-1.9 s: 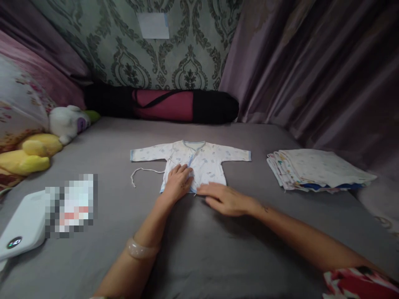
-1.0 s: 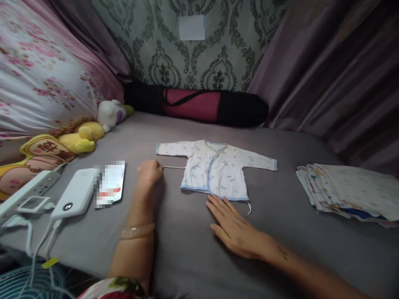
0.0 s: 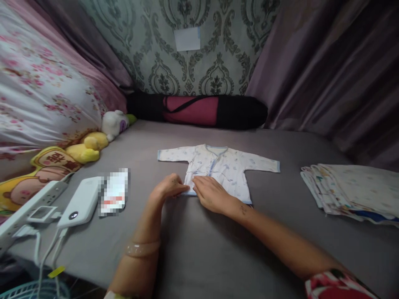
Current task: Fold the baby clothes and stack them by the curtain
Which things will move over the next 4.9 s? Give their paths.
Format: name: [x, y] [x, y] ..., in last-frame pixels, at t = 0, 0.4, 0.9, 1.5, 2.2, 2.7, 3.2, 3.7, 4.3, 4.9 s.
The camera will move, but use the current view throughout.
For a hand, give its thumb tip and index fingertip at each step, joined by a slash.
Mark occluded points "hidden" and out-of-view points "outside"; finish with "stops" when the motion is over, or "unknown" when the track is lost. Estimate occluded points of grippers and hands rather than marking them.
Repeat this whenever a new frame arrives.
left hand: [190, 188]/[181, 195] [188, 194]/[176, 197] [182, 171]/[178, 178] [216, 189]/[214, 174] [231, 168]/[231, 160] [235, 164]/[233, 157] [243, 168]/[239, 155] [244, 170]/[240, 156] [221, 143]/[221, 149] [216, 153]/[218, 147]
right hand: [194, 188]/[191, 183] [191, 187]/[188, 172] [187, 229]/[178, 215] [226, 183]/[229, 170] [243, 157]/[238, 159] [278, 164]/[279, 165] [278, 156]/[275, 158] unknown

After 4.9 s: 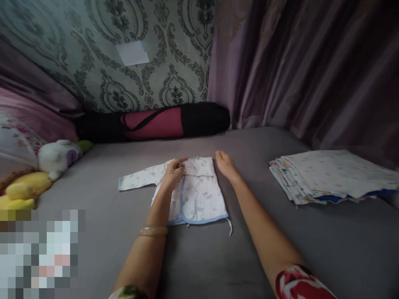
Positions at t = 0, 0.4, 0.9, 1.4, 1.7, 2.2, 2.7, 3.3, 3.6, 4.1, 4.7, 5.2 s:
white baby shirt with blue trim: [189, 189] [188, 189] [189, 189] [187, 189] [187, 189] [184, 191] [183, 191] [182, 190] [176, 192] [179, 193] [183, 191] [183, 191]
left hand: [185, 166]/[187, 159] [184, 167]/[186, 163] [182, 170]/[184, 164] [182, 169]/[185, 164] [182, 171]/[186, 167] [127, 176]/[122, 178] [127, 178]/[126, 179] [119, 162]/[122, 164] [135, 151]/[137, 155] [155, 153]/[160, 154] [162, 175]/[167, 164] [166, 169]/[170, 161]
right hand: [218, 151]/[212, 154] [201, 168]/[206, 159] [201, 170]/[208, 159] [197, 169]/[201, 158] [196, 171]/[201, 161] [176, 179]/[180, 166] [167, 170]/[168, 169] [155, 176]/[161, 165] [161, 170]/[161, 161] [189, 155]/[180, 162] [193, 163]/[191, 157] [193, 165]/[191, 159]

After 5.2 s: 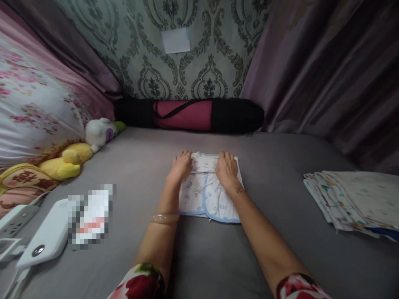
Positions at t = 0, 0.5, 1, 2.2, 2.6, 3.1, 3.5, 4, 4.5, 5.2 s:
left hand: [192, 161]/[195, 154] [205, 163]/[200, 155] [207, 163]/[196, 155] [211, 165]/[209, 157] [207, 168]/[206, 157] [209, 192]/[209, 176] [208, 205]/[208, 188] [193, 212]/[191, 194] [179, 205]/[177, 191] [176, 206]/[181, 200]
right hand: [220, 162]/[217, 156] [207, 167]/[207, 158] [217, 165]/[220, 156] [214, 164]/[212, 156] [215, 168]/[212, 159] [215, 191]/[211, 177] [211, 216]/[207, 195] [236, 208]/[234, 197] [245, 212]/[243, 197] [253, 213]/[242, 206]

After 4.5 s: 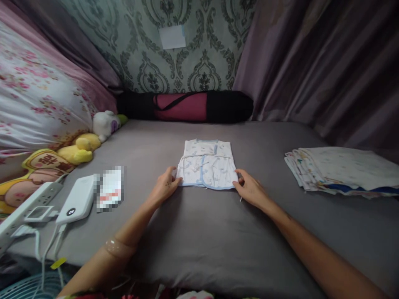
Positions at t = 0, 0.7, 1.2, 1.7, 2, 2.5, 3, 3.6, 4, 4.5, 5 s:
white baby shirt with blue trim: [207, 164] [208, 162] [208, 152] stops
left hand: [181, 178]/[179, 170] [179, 178]/[183, 175] [183, 151]/[187, 151] [188, 142]/[190, 141] [189, 141]/[189, 142] [198, 143]/[201, 139] [201, 147]/[204, 144] [202, 149]/[204, 149] [204, 148]/[205, 149] [204, 148]/[208, 143] [204, 148]/[208, 147]
right hand: [235, 182]/[234, 172] [241, 181]/[232, 177] [237, 155]/[232, 151] [231, 143]/[229, 141] [231, 143]/[231, 143] [221, 141]/[218, 140] [220, 150]/[214, 149] [214, 144]/[212, 144] [216, 144]/[210, 142] [211, 140]/[217, 144] [214, 142]/[211, 140]

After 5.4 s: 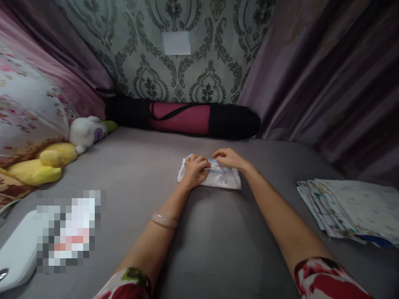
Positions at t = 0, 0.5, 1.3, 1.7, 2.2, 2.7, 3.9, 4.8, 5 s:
left hand: [205, 170]/[210, 169] [204, 167]/[208, 161] [187, 160]/[186, 159] [183, 157]/[183, 161] [183, 158]/[180, 160] [208, 169]/[206, 163] [204, 165]/[201, 158] [195, 164]/[189, 156] [192, 164]/[187, 156]
right hand: [216, 159]/[211, 159] [213, 161]/[207, 155] [233, 164]/[232, 165] [233, 162]/[234, 163] [234, 163]/[234, 164] [210, 174]/[207, 163] [208, 172]/[207, 162] [226, 169]/[227, 160] [228, 170]/[230, 161]

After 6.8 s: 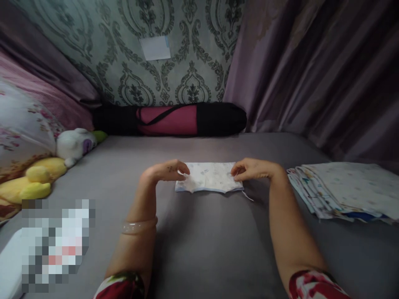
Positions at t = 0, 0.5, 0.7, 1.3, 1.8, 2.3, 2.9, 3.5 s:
left hand: [184, 177]/[190, 175] [204, 175]/[204, 165] [204, 176]/[204, 166] [205, 175]/[203, 165] [203, 173]/[196, 164] [197, 170]/[190, 161] [203, 168]/[199, 159] [205, 174]/[204, 164]
right hand: [235, 178]/[231, 176] [207, 174]/[207, 162] [206, 176]/[205, 164] [208, 174]/[207, 164] [212, 172]/[214, 162] [218, 168]/[221, 160] [213, 168]/[213, 159] [208, 173]/[206, 164]

